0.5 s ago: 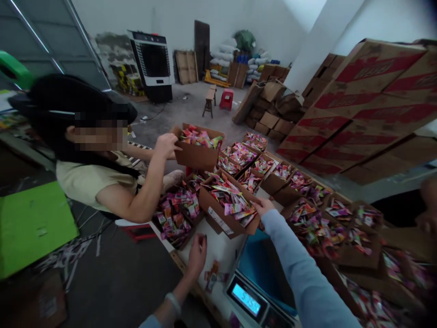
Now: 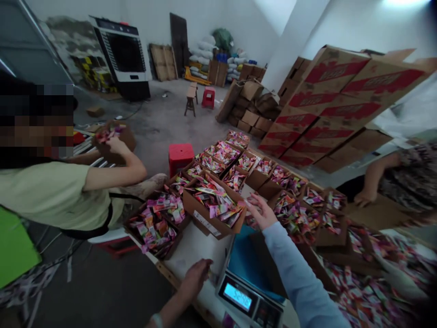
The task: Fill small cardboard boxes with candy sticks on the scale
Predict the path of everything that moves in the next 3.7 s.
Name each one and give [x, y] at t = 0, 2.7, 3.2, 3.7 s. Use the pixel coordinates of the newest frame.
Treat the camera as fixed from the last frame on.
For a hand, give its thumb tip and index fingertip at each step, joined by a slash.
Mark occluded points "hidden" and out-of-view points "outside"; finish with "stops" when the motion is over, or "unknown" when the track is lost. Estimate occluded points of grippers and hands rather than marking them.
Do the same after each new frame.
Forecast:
small cardboard box of candy sticks: [214, 205] [214, 205] [214, 205] [204, 199]
left hand: [205, 268]/[214, 264] outside/[182, 321] [210, 281]/[210, 271] [221, 237]/[224, 225]
right hand: [247, 203]/[250, 194] outside outside outside

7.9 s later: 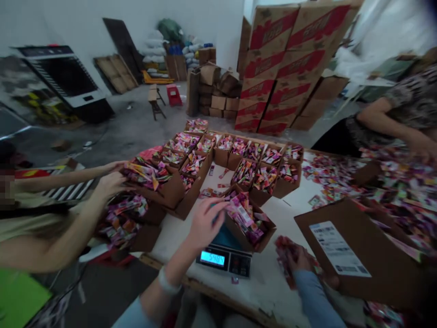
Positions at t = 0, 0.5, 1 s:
left hand: [220, 212]/[228, 204] [185, 239]/[192, 227] [185, 235]/[188, 225]

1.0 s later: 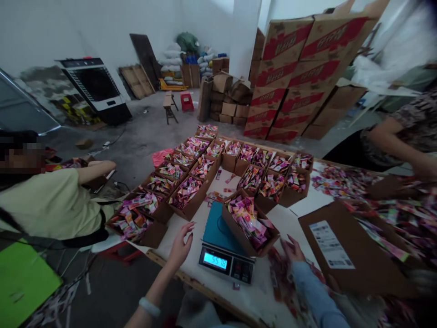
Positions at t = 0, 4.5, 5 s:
left hand: [192, 233]/[195, 224] [175, 232]/[170, 227] [165, 261]/[159, 256]
right hand: [286, 237]/[286, 233] [271, 216]/[282, 208] unknown

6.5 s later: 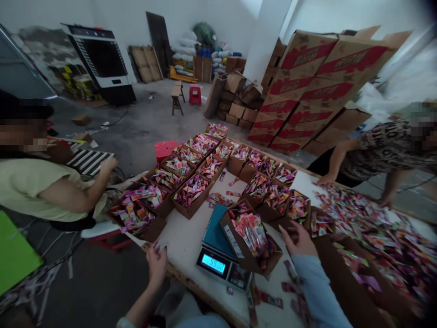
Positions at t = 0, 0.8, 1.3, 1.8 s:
left hand: [165, 246]/[160, 239] [192, 240]/[185, 234] unknown

